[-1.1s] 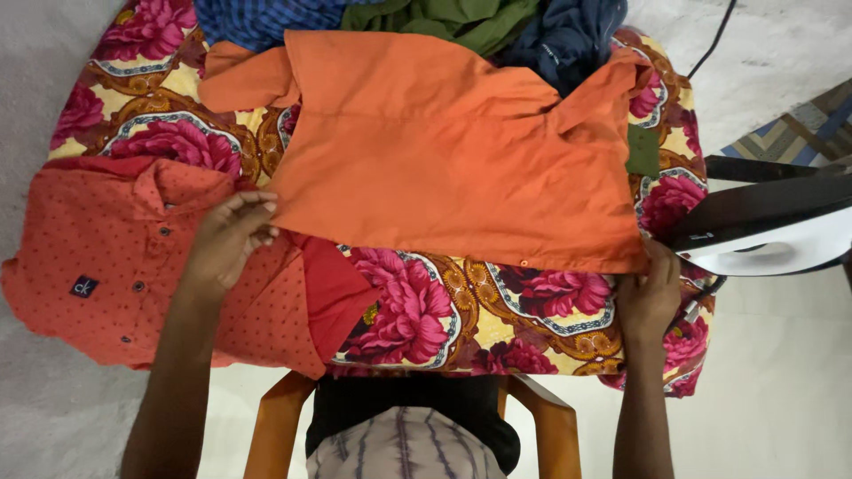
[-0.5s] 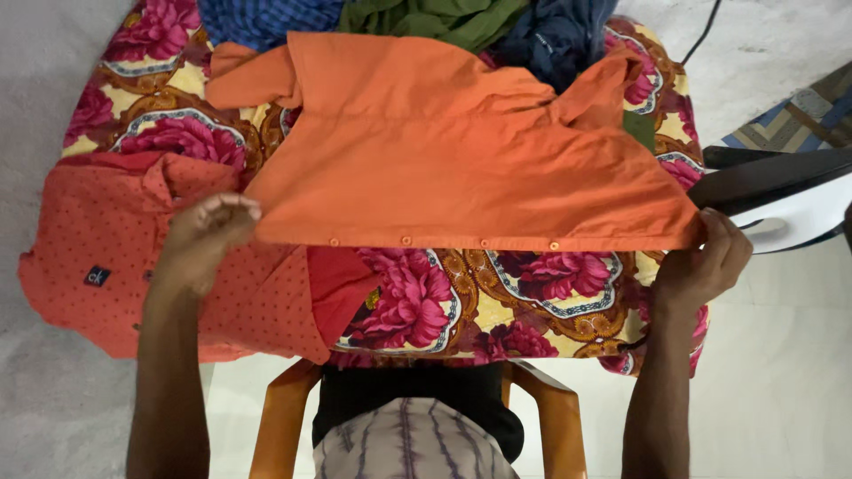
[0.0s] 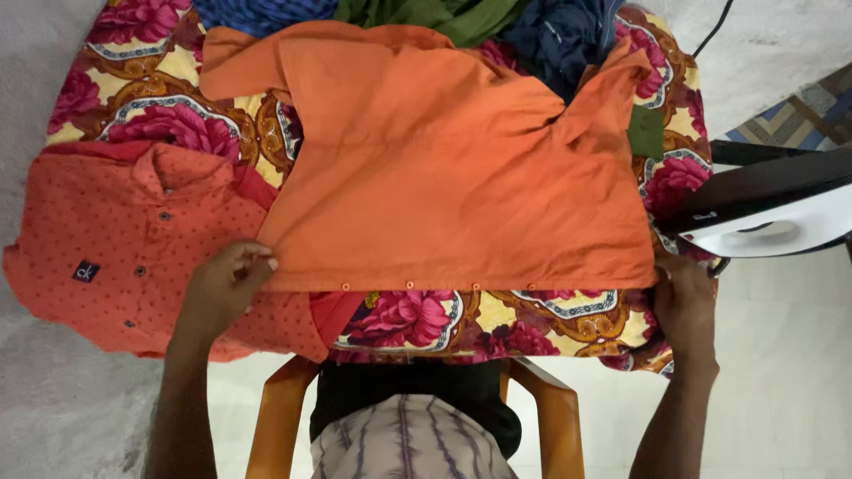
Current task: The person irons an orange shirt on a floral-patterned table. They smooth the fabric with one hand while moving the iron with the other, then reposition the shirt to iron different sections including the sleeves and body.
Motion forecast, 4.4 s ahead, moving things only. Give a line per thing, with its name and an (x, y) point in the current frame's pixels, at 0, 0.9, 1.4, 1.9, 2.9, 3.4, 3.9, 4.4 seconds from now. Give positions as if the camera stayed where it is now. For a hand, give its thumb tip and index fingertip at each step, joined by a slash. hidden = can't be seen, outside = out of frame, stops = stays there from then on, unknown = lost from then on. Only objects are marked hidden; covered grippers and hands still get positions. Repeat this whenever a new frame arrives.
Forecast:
orange shirt: (453, 166) (441, 160) (426, 151) (427, 154) (471, 150) (475, 153) (445, 138) (445, 138)
black and white iron: (765, 210) (765, 210) (765, 210) (765, 210) (765, 210) (765, 210) (765, 210) (847, 218)
left hand: (270, 264)/(267, 256) (315, 136)/(302, 135) (291, 110)/(283, 111) (297, 122)/(289, 121) (400, 237)/(381, 181) (401, 242)/(383, 184) (624, 296)/(638, 230) (718, 307)/(728, 239)
right hand: (667, 273)/(660, 258) (520, 149)/(519, 130) (497, 157)/(506, 121) (499, 160)/(508, 127) (484, 231)/(496, 187) (555, 231)/(572, 199) (703, 254)/(720, 250) (711, 248)/(743, 242)

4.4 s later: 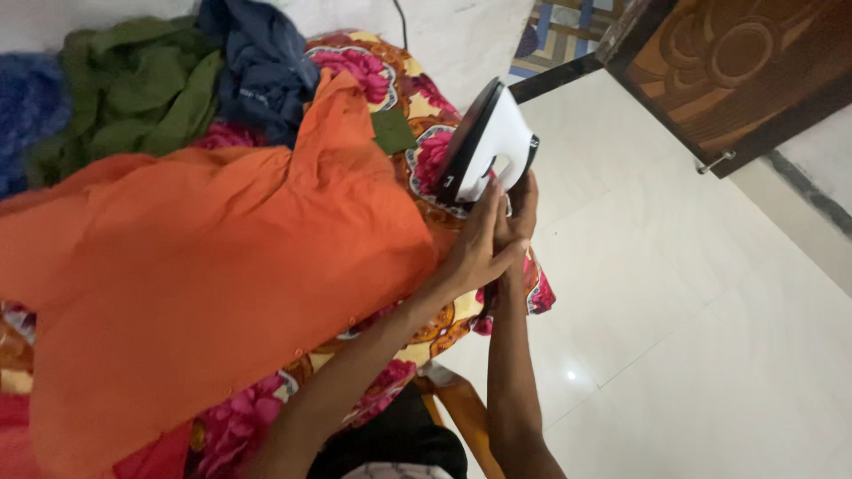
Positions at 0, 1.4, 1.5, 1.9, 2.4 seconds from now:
black and white iron: (489, 149) (307, 226) (282, 245) (242, 289) (168, 302)
left hand: (524, 244)/(491, 184) (398, 287)/(332, 222) (362, 287)/(298, 232) (155, 340)/(110, 317) (76, 371)/(16, 360)
right hand: (501, 191)/(525, 168) (336, 223)/(337, 180) (297, 239)/(288, 199) (236, 282)/(234, 244) (144, 301)/(180, 261)

